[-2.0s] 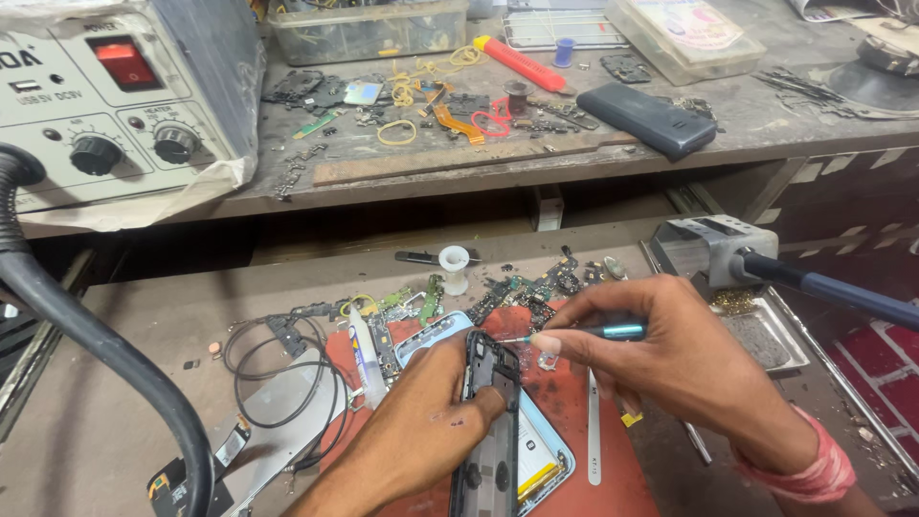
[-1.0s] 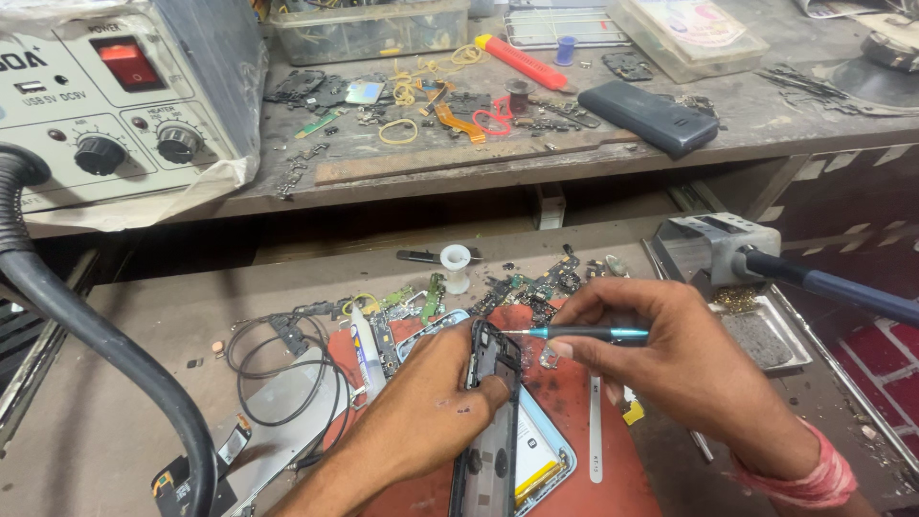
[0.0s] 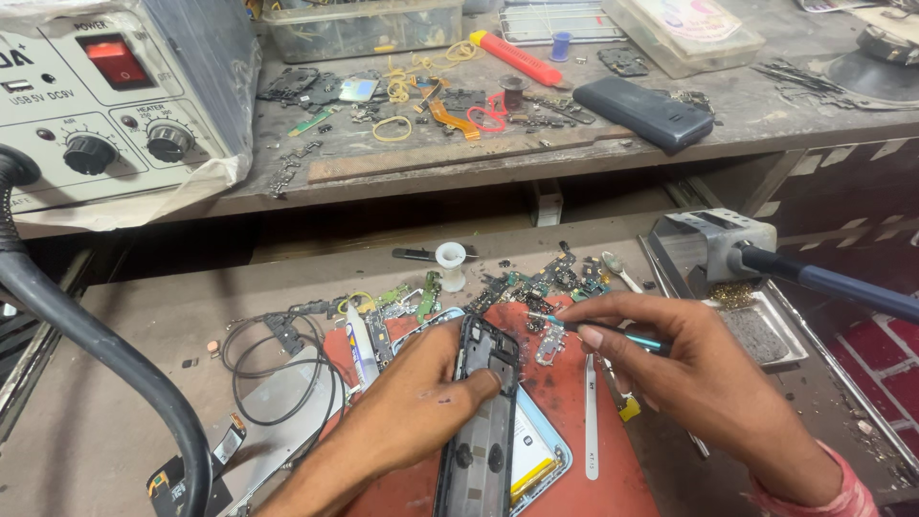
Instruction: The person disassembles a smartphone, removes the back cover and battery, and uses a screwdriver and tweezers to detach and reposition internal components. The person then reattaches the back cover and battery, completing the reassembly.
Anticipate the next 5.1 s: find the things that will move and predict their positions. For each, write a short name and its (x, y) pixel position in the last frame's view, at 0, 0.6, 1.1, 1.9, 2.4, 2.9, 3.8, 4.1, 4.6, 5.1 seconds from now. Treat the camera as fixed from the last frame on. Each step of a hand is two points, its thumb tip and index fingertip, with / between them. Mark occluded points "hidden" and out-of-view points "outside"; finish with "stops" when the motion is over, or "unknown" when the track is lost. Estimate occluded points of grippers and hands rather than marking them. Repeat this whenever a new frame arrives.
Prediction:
black and silver phone frame: (480, 424) (467, 410) (463, 382) (459, 364) (494, 384) (530, 358) (512, 362) stops
teal and black screwdriver: (606, 332) (542, 332) hidden hidden (586, 432) hidden hidden hidden hidden hidden
small black plastic cover strip: (284, 333) (284, 333) (284, 333) (284, 333) (284, 333) (284, 333) (284, 333) (264, 342) (258, 347) (268, 332)
left hand: (489, 376)/(465, 372) (473, 342)/(482, 327) (447, 315)/(456, 296) (444, 307)/(452, 277) (474, 323)/(465, 296) (235, 313)/(263, 281) (233, 341)/(258, 303) (236, 358)/(253, 325) (236, 358)/(232, 335) (235, 321)/(247, 315)
right hand: (585, 342)/(567, 328) (562, 361)/(545, 357) (550, 421)/(539, 432) (533, 444)/(529, 450) (538, 395)/(532, 382) (575, 372)/(567, 364) (556, 375)/(548, 365) (556, 368)/(541, 360) stops

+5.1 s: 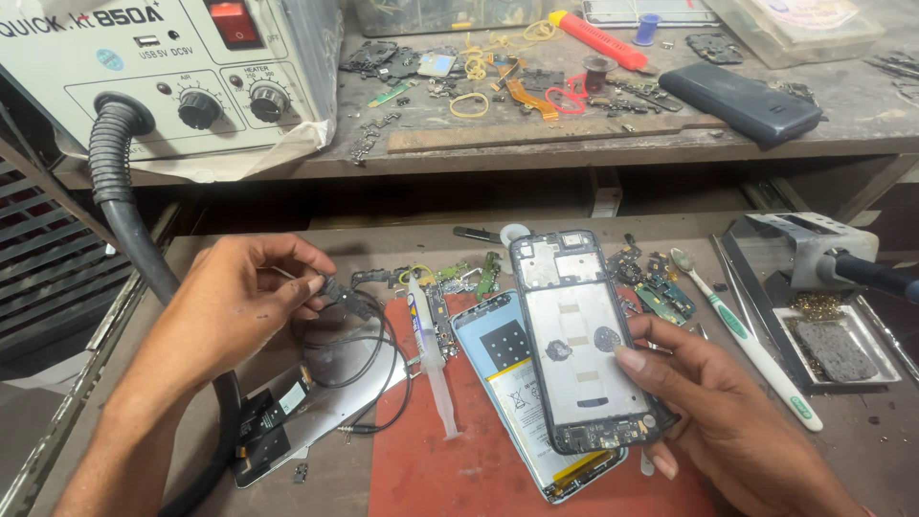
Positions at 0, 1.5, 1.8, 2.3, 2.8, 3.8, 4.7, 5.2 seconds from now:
small black plastic cover strip: (342, 296) (489, 350) (493, 348) (517, 360) (543, 373) (606, 415) stops
left hand: (320, 281)/(329, 277) (443, 363)/(456, 329) (449, 363)/(458, 337) (466, 374)/(472, 345) (487, 385)/(493, 353) (546, 422)/(547, 398) (547, 434)/(562, 410) (567, 449)/(588, 414)
right hand: (633, 353)/(610, 345) (637, 347)/(614, 339) (645, 346)/(616, 336) (649, 347)/(617, 335) (647, 349)/(621, 331) (648, 349)/(618, 329) (644, 344)/(617, 315) (642, 346)/(615, 318)

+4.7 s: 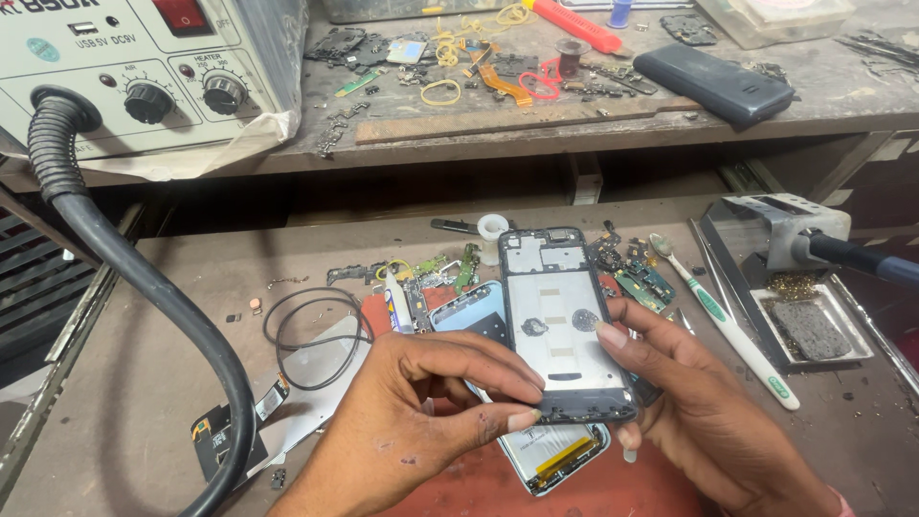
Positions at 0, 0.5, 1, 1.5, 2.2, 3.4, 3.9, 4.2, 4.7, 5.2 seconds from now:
black and silver phone frame: (561, 323) (559, 320) (561, 316) (558, 304) (563, 300) (554, 292) (542, 283) (549, 281) stops
small black plastic cover strip: (582, 405) (580, 406) (581, 405) (565, 401) (565, 408) (552, 389) (546, 382) (549, 386) (546, 382) (549, 374)
left hand: (519, 424)/(533, 399) (539, 438)/(560, 402) (540, 441)/(558, 406) (511, 442)/(552, 405) (510, 444)/(543, 415) (522, 379)/(541, 380) (518, 375)/(527, 374) (520, 384)/(536, 369) (524, 381)/(530, 377) (490, 354)/(531, 341)
right hand: (617, 329)/(592, 300) (615, 331)/(589, 304) (612, 331)/(578, 314) (601, 379)/(593, 315) (601, 398)/(598, 316) (595, 394)/(583, 306) (585, 377)/(569, 329) (584, 384)/(567, 328) (570, 384)/(560, 333) (585, 368)/(563, 328)

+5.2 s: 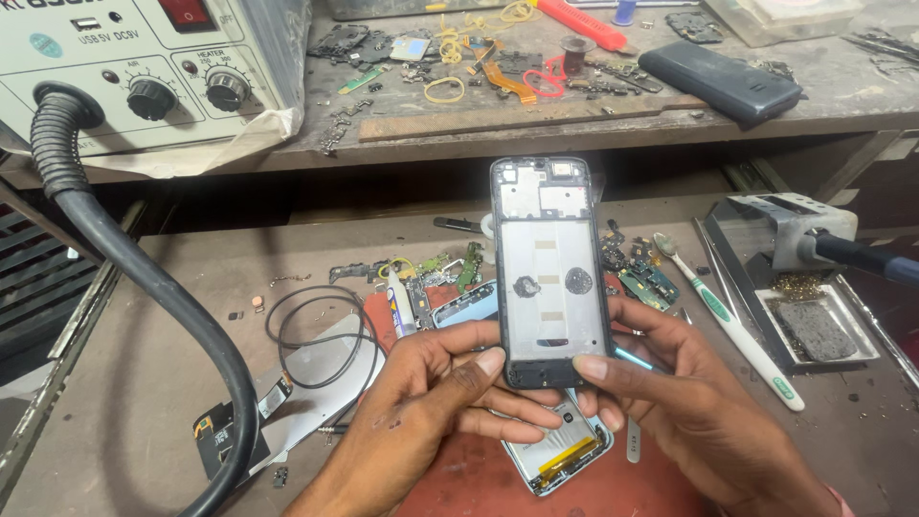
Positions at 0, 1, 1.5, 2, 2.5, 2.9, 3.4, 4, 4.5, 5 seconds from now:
black and silver phone frame: (550, 274) (547, 278) (606, 282) (600, 278) (586, 283) (564, 291) (549, 305) (550, 301) stops
small black plastic cover strip: (553, 373) (557, 378) (618, 377) (614, 369) (604, 371) (578, 383) (569, 397) (573, 390) (576, 382) (576, 372)
left hand: (494, 353)/(535, 340) (522, 380)/(535, 339) (423, 334)/(434, 290) (263, 324)/(281, 283) (191, 361)/(216, 333) (243, 344)/(270, 306) (531, 444)/(529, 400) (521, 424)/(536, 370) (515, 436)/(535, 365) (533, 422)/(540, 350)
right hand: (590, 368)/(567, 327) (627, 343)/(593, 327) (661, 314)/(632, 304) (656, 308)/(626, 299) (642, 309)/(612, 301) (623, 318)/(595, 302) (610, 326)/(576, 314) (604, 330)/(572, 312) (607, 325)/(578, 314) (606, 319)/(586, 298)

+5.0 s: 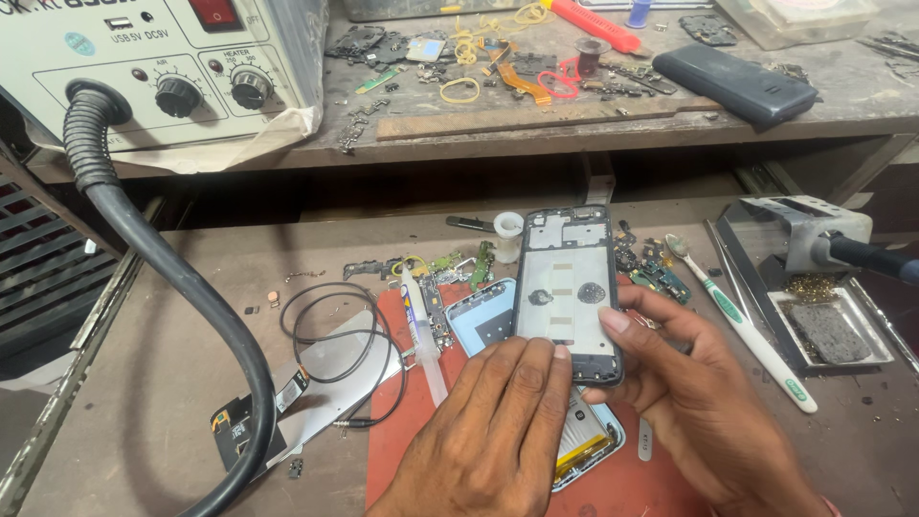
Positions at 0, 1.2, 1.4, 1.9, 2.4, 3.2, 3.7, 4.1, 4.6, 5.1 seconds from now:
black and silver phone frame: (566, 294) (573, 282) (575, 282) (577, 283) (580, 279) (570, 292) (557, 290) (500, 293) (525, 296) (536, 288)
teal and black screwdriver: hidden (646, 330) (647, 332) (647, 333) (652, 334) (645, 345) (648, 340) (651, 364) (604, 389) (604, 389)
small black plastic cover strip: (587, 369) (580, 367) (579, 368) (576, 369) (578, 367) (570, 385) (557, 390) (510, 378) (534, 383) (547, 379)
curved metal tweezers: (645, 438) (645, 438) (645, 438) (645, 438) (645, 438) (645, 438) (645, 438) (645, 438) (645, 438) (658, 356)
left hand: (545, 416)/(554, 346) (533, 399)/(551, 344) (533, 398)/(547, 344) (526, 399)/(546, 346) (528, 401)/(546, 344) (531, 384)/(537, 332) (526, 317)/(532, 282) (476, 323)/(484, 299) (505, 328)/(511, 301) (523, 335)/(522, 297)
right hand: (618, 317)/(596, 297) (618, 326)/(595, 314) (611, 321)/(588, 305) (607, 318)/(586, 304) (616, 322)/(598, 305) (595, 330)/(579, 318) (620, 336)/(582, 314) (613, 374)/(611, 331) (661, 379)/(682, 356) (645, 377)/(678, 370)

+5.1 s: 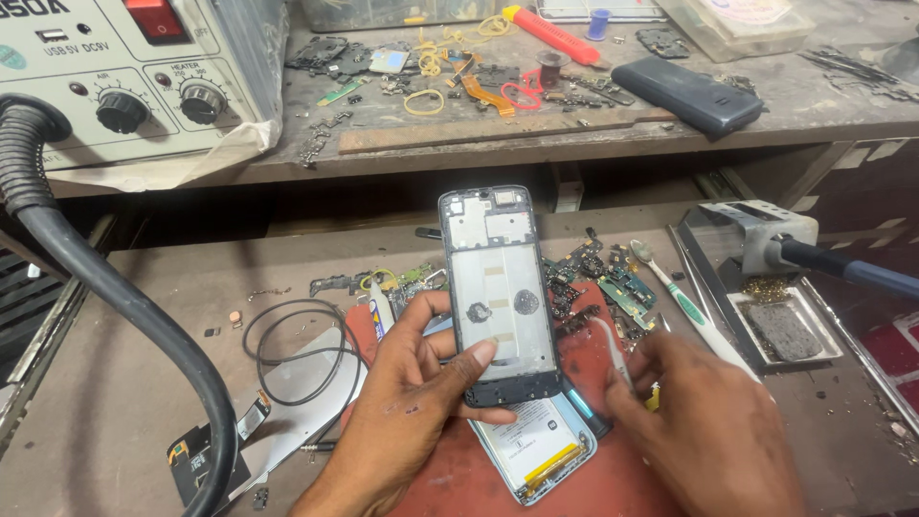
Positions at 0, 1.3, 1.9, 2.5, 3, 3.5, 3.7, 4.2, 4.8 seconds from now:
black and silver phone frame: (500, 297) (473, 285) (460, 285) (468, 281) (466, 277) (457, 273) (447, 274) (459, 281) (469, 276)
small black plastic cover strip: (513, 389) (517, 369) (518, 368) (517, 363) (520, 363) (527, 381) (563, 368) (585, 352) hidden
curved metal tweezers: (617, 362) (620, 377) (611, 370) (605, 361) (622, 355) (620, 355) (654, 350) (670, 330) (625, 362)
left hand: (487, 346)/(487, 306) (495, 356)/(466, 283) (498, 361)/(458, 262) (493, 352)/(472, 278) (504, 369)/(464, 272) (488, 350)/(458, 271) (483, 355)/(446, 263) (509, 400)/(463, 282) (520, 398)/(466, 286)
right hand: (611, 380)/(641, 372) (622, 390)/(613, 349) (617, 386)/(598, 339) (617, 375)/(601, 351) (595, 349)/(587, 329) (586, 372)/(578, 373) (613, 358)/(611, 357) (630, 345)/(636, 329) (562, 383)/(576, 347)

